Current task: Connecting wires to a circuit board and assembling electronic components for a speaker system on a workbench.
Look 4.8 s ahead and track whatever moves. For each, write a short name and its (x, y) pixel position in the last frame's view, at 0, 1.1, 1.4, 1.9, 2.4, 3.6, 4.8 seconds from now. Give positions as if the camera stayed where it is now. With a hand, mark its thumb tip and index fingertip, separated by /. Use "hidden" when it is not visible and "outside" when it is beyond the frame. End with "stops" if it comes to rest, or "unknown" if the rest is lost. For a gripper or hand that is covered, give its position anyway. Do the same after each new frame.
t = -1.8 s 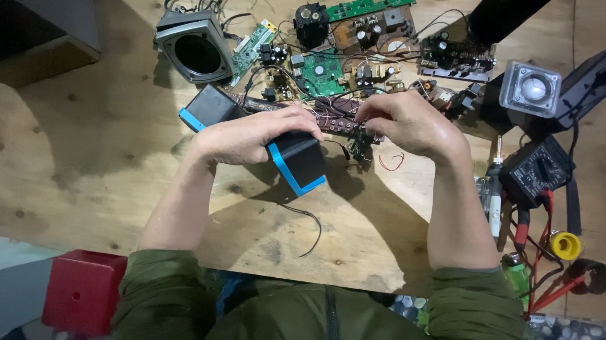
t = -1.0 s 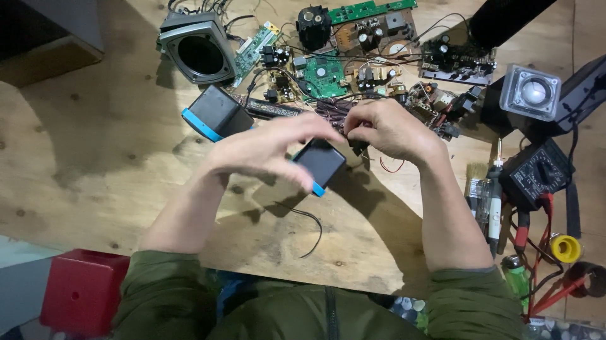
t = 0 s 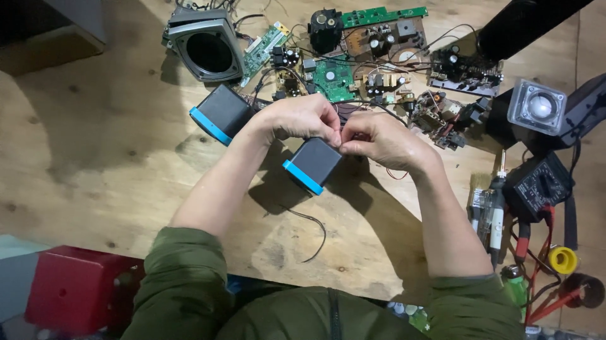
black mini speaker with blue trim: (312, 165) (312, 165) (312, 165) (315, 165) (325, 159) (318, 152) (335, 178)
black cable with thin wire ends: (352, 102) (345, 107) (319, 119) stops
left hand: (337, 140)/(337, 139) (334, 114)/(336, 122) (296, 184)/(325, 122) (299, 197)/(313, 139) (313, 192)/(315, 138) (301, 151)/(309, 133) (317, 206)/(324, 151)
right hand: (339, 150)/(346, 148) (351, 149)/(350, 144) (358, 145)/(351, 130) (313, 216)/(312, 133) (331, 173)/(326, 119) (338, 119)/(325, 118) (367, 117)/(354, 96)

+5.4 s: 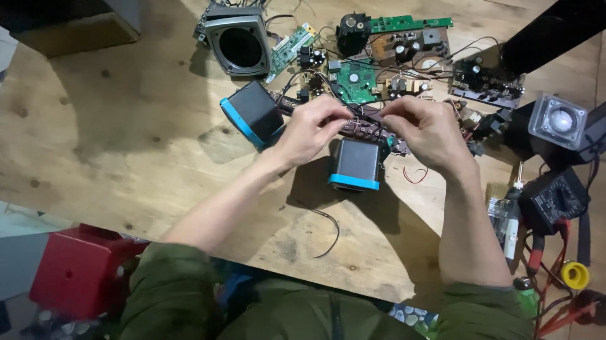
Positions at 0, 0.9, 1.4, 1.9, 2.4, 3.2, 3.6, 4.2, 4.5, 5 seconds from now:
black cable with thin wire ends: (365, 117) (380, 131) (402, 124) (404, 135) (412, 138) (400, 132) (409, 133) (401, 131) (408, 134) (410, 131)
left hand: (347, 122)/(353, 115) (368, 126)/(368, 125) (373, 128)/(381, 124) (391, 126)/(381, 124) (380, 113)/(383, 116) (383, 138)/(387, 124) (381, 137)/(386, 114) (377, 123)/(380, 116) (378, 123)/(382, 116) (384, 129)/(387, 116)
right hand: (384, 121)/(380, 115) (385, 142)/(375, 136) (391, 122)/(394, 114) (385, 116)/(387, 109) (399, 128)/(398, 114) (392, 144)/(372, 99) (399, 118)/(391, 113) (398, 119)/(391, 112) (401, 122)/(390, 114) (414, 110)/(404, 104)

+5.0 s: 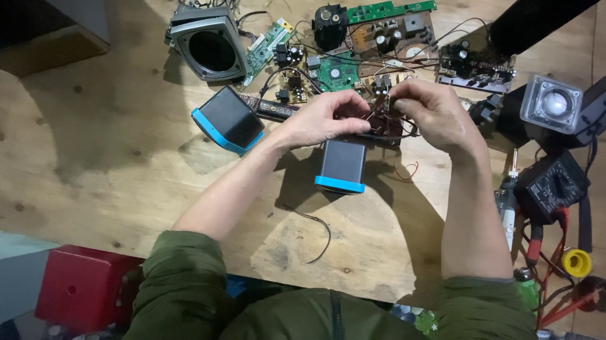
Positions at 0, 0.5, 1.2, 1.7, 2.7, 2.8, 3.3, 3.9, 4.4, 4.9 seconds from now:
black cable with thin wire ends: (383, 136) (385, 137) (378, 110) (378, 101) (382, 98) (382, 98) (377, 101) (375, 108) stops
left hand: (366, 127)/(369, 113) (362, 127)/(362, 117) (363, 104)/(358, 101) (358, 108)/(343, 114) (352, 137)/(366, 112) (352, 134)/(367, 112) (369, 116)/(373, 107) (367, 110)/(365, 113) (369, 112)/(370, 111) (370, 112)/(371, 112)
right hand: (397, 104)/(385, 98) (398, 106)/(387, 100) (381, 127)/(371, 126) (391, 109)/(388, 105) (398, 103)/(397, 98) (396, 104)/(396, 98) (392, 109)/(390, 104) (416, 84)/(413, 91) (403, 118)/(392, 110) (406, 110)/(409, 109)

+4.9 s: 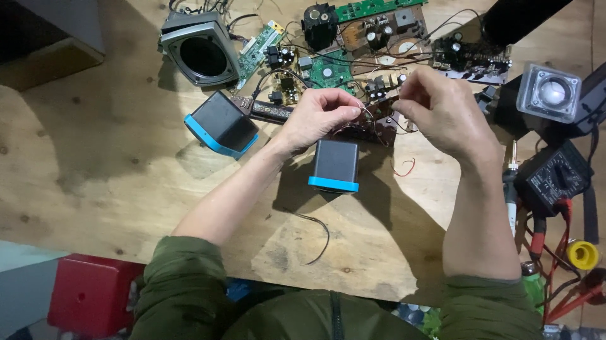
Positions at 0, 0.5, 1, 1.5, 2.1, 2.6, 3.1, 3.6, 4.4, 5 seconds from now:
black cable with thin wire ends: (367, 108) (368, 110) (366, 111) (362, 113) (359, 110) (360, 81) (364, 78) stops
left hand: (360, 110)/(361, 111) (356, 114)/(359, 106) (356, 116)/(361, 106) (352, 120)/(358, 110) (351, 116)/(358, 107) (349, 118)/(356, 111) (352, 114)/(358, 107) (354, 111)/(356, 106) (352, 122)/(356, 114) (351, 115)/(357, 105)
right hand: (396, 108)/(399, 106) (381, 130)/(380, 136) (375, 131)/(377, 132) (376, 120)/(378, 123) (368, 114)/(373, 116) (360, 117)/(368, 118) (368, 109)/(369, 112) (368, 107)/(370, 109) stops

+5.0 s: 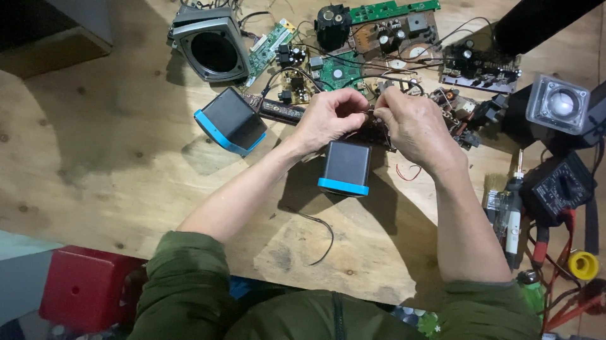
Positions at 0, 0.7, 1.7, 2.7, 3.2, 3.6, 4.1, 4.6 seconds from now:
black cable with thin wire ends: (379, 77) (380, 72) (380, 68) (379, 66) stops
left hand: (362, 117)/(368, 107) (360, 114)/(367, 104) (364, 108)/(366, 102) (361, 108)/(364, 101) (360, 110)/(363, 103) (362, 108)/(364, 97) (364, 103)/(369, 97) (359, 105)/(361, 106)
right hand: (377, 111)/(384, 110) (377, 110)/(382, 109) (381, 108)/(381, 108) (374, 106)/(379, 106) (370, 105)/(377, 105) (372, 100)/(373, 92) (373, 104)/(371, 101) (374, 104)/(371, 104)

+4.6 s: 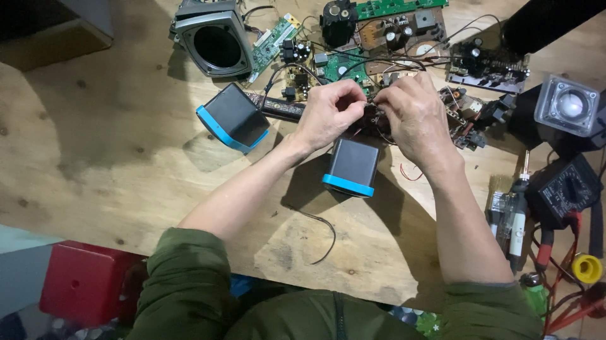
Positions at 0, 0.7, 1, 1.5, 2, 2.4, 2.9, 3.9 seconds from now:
left hand: (364, 102)/(367, 104) (361, 103)/(366, 103) (362, 107)/(368, 105) (362, 106)/(367, 104) (366, 107)/(366, 107) (367, 106)/(356, 111) (369, 105)/(361, 109) (362, 106)/(364, 109)
right hand: (380, 102)/(377, 101) (371, 108)/(370, 105) (371, 110)/(373, 107) (367, 109)/(374, 106) (373, 105)/(376, 106) (367, 112)/(374, 111) (369, 109)/(377, 108) (369, 106)/(376, 105)

